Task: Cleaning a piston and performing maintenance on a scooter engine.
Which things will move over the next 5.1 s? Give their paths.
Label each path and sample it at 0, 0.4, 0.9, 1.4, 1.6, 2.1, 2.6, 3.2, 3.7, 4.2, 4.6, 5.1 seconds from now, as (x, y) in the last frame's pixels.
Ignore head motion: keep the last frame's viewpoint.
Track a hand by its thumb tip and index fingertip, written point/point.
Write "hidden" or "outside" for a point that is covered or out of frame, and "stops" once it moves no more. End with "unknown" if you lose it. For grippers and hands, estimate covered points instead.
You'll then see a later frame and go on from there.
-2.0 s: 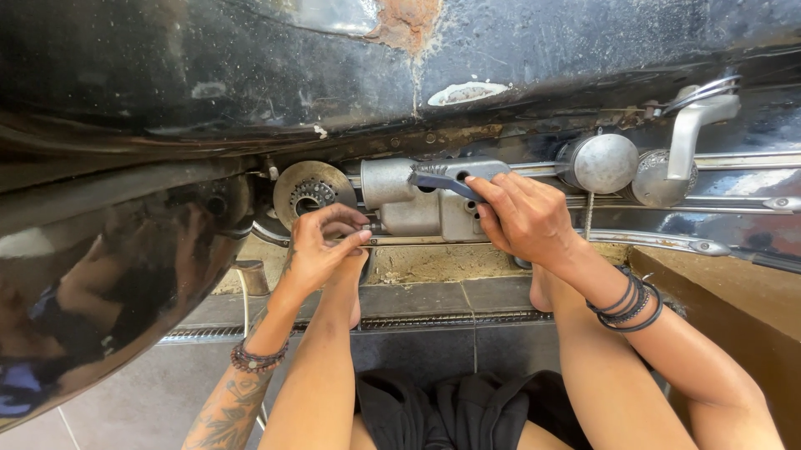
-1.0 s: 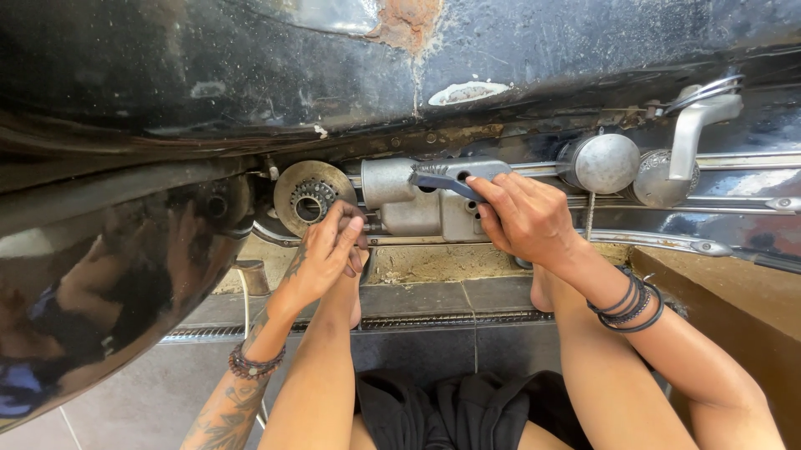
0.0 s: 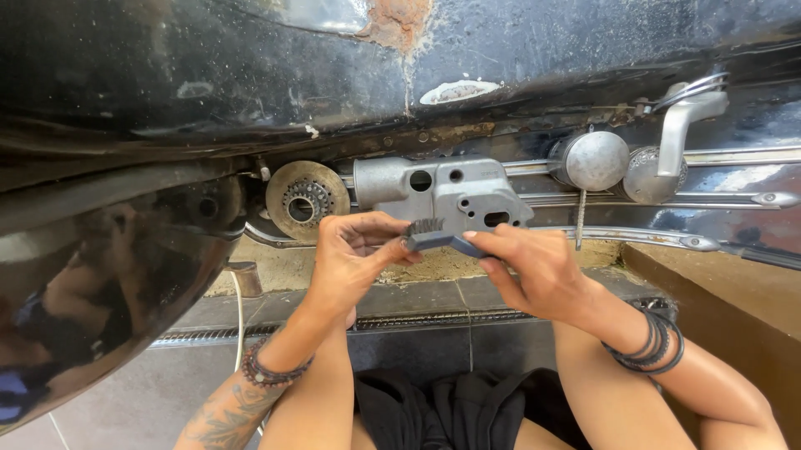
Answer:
blue-handled wire brush: (466, 245) (516, 196) (534, 223) (544, 249) (556, 270) (556, 226) (549, 274) (561, 251) (562, 305) (568, 291) (534, 264) (566, 280)
small threaded metal fitting: (411, 240) (421, 226) (470, 222) (481, 263) (482, 271) (476, 275) (481, 299) (486, 308) (495, 292) (477, 277) (474, 287) (487, 281)
left hand: (419, 241)/(415, 230) (427, 238)/(416, 225) (466, 220)/(470, 209) (474, 259)/(479, 248) (478, 269)/(485, 262) (472, 271)/(475, 267) (475, 299)/(484, 290) (475, 310)/(478, 298) (484, 312)/(483, 292) (470, 288)/(458, 283) (469, 297)/(456, 296) (479, 291)/(467, 291)
right hand: (490, 257)/(472, 238) (533, 212)/(517, 185) (552, 215)/(532, 214) (524, 251)/(546, 259) (527, 278)/(553, 279) (532, 227)/(567, 228) (521, 294)/(547, 269) (545, 262)/(571, 251) (512, 329)/(496, 280) (532, 347)/(515, 239) (534, 273)/(527, 261) (556, 301)/(540, 277)

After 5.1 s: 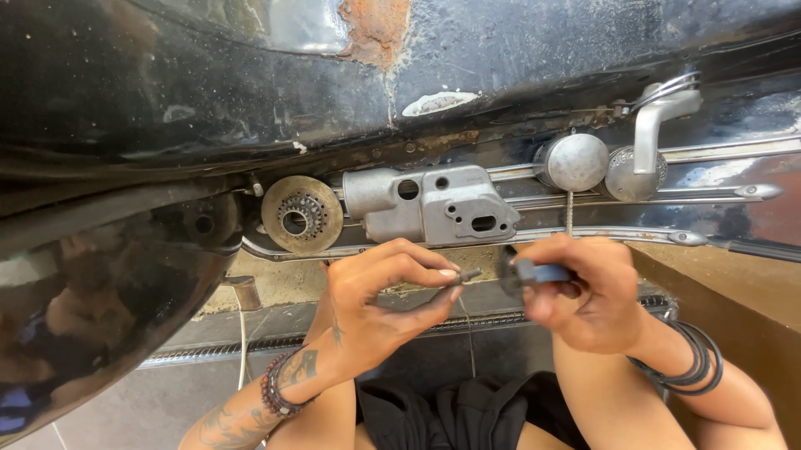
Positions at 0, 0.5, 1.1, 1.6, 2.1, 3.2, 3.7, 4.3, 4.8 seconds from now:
blue-handled wire brush: (544, 273) (513, 242) outside hidden hidden outside outside outside outside
small threaded metal fitting: (466, 276) (479, 289) outside hidden hidden outside outside outside outside
left hand: (460, 287)/(448, 288) (469, 302)/(461, 296) outside unknown
right hand: (534, 293)/(522, 272) (505, 249)/(487, 236) outside unknown

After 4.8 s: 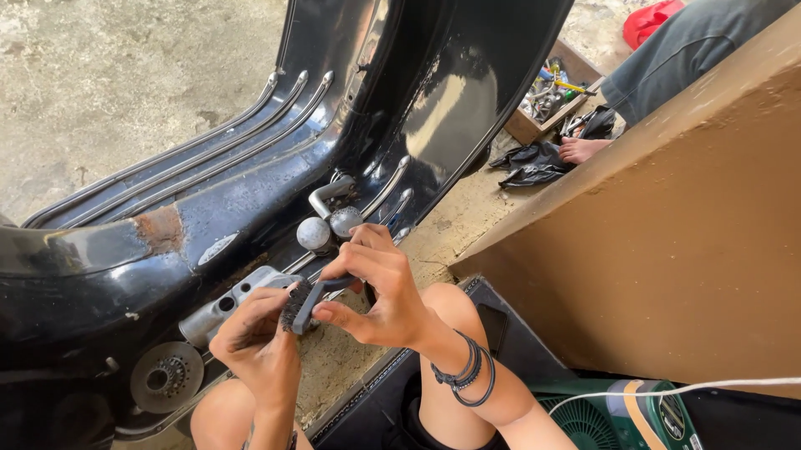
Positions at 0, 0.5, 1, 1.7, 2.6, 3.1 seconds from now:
blue-handled wire brush: (328, 285) (317, 284) (316, 289) (295, 289) outside outside
small threaded metal fitting: (292, 294) (291, 282) (297, 289) (259, 329) outside outside
left hand: (297, 293)/(297, 299) (289, 295)/(284, 280) (304, 299)/(297, 287) (268, 337)/(255, 317) outside outside
right hand: (315, 313)/(327, 287) (304, 311)/(321, 291) (302, 311)/(327, 294) (281, 314)/(302, 295) outside outside

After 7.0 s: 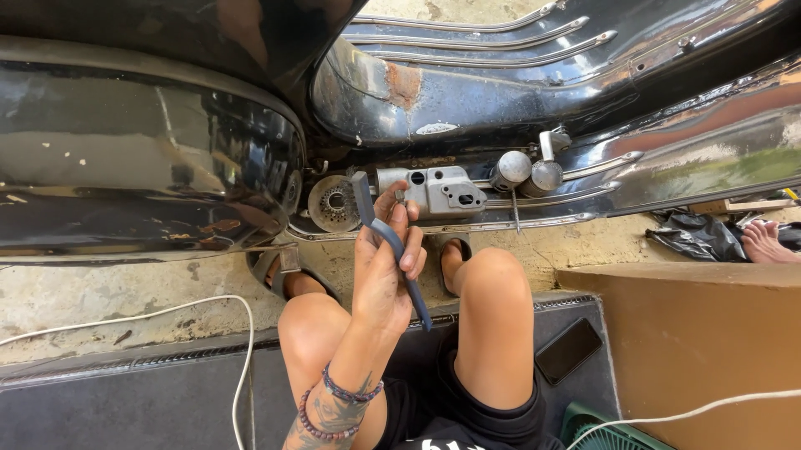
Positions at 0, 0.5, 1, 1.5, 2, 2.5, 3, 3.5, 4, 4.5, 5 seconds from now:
blue-handled wire brush: (392, 244) (391, 237) (465, 224) (462, 239) (458, 214) (455, 219) (453, 235) (459, 236) (472, 243) (478, 241) (522, 228)
small threaded metal fitting: (400, 196) (385, 202) (365, 209) (436, 252) (414, 260) (417, 258) (421, 256) (430, 259) (441, 269) (444, 256) (447, 244)
left hand: (400, 208)/(407, 184) (401, 226)/(392, 195) (381, 218)/(363, 189) (459, 261)/(425, 232) (440, 270)/(406, 240) (441, 270)/(406, 240) (444, 269)/(413, 242) (453, 270)/(420, 245) (460, 277)/(435, 254) (461, 272)/(440, 252) (456, 242)/(441, 234)

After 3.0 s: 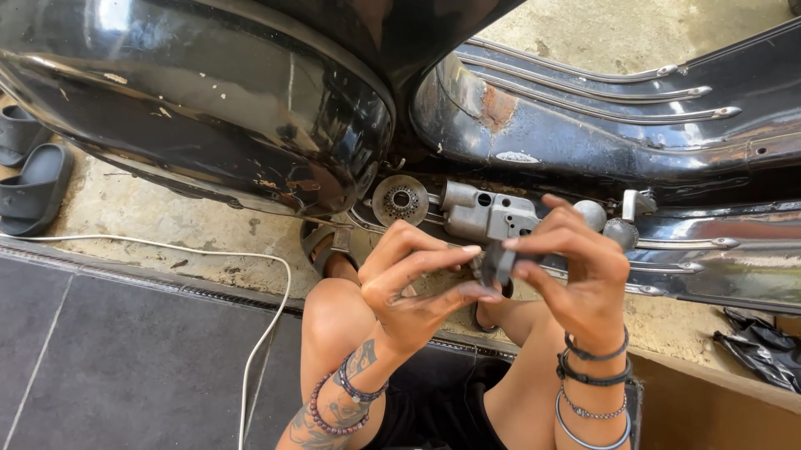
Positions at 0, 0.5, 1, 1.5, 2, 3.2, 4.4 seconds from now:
blue-handled wire brush: (511, 259) (517, 262) (530, 271) (536, 272) (586, 273) (527, 271) (535, 284)
small threaded metal fitting: (477, 266) (485, 272) (494, 285) (499, 274) (503, 265) (481, 280) (497, 284)
left hand: (496, 285)/(474, 250) (504, 289)/(479, 256) (511, 299)/(492, 268) (512, 294)/(496, 269) (516, 264)/(502, 252) (490, 264)/(484, 262) (499, 274)/(497, 273)
right hand: (507, 265)/(509, 246) (507, 268)/(511, 249) (526, 304)/(513, 261) (525, 307)/(525, 261) (496, 265)/(512, 260) (488, 324)/(529, 274) (495, 343)/(532, 288)

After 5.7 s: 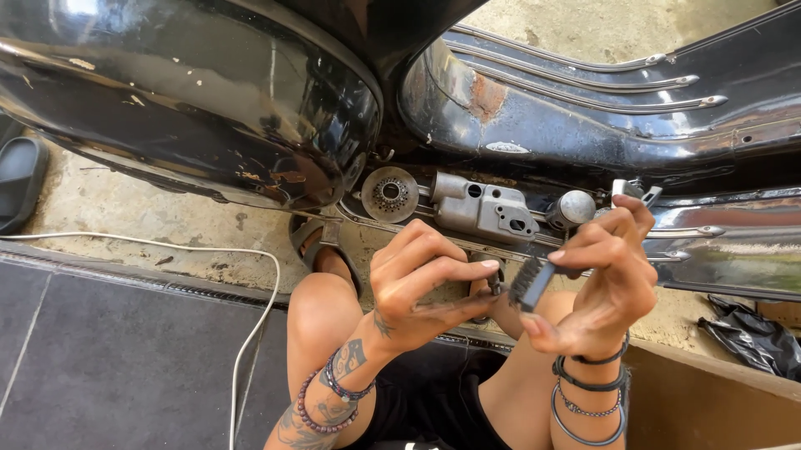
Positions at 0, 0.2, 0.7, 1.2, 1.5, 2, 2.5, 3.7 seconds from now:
blue-handled wire brush: (556, 264) (542, 268) (532, 277) (532, 279) (534, 275) (536, 274) (542, 272) (546, 272)
left hand: (502, 283)/(491, 265) (506, 284)/(495, 265) (492, 266)/(495, 263) (492, 266)/(497, 264) (494, 266)/(497, 263) (495, 269)/(500, 263) (501, 289)/(495, 272) (502, 280)/(495, 272)
right hand: (529, 315)/(559, 264) (508, 318)/(543, 270) (494, 336)/(528, 277) (491, 340)/(527, 282) (501, 331)/(533, 277) (507, 336)/(535, 273) (515, 334)/(543, 272) (515, 334)/(544, 273)

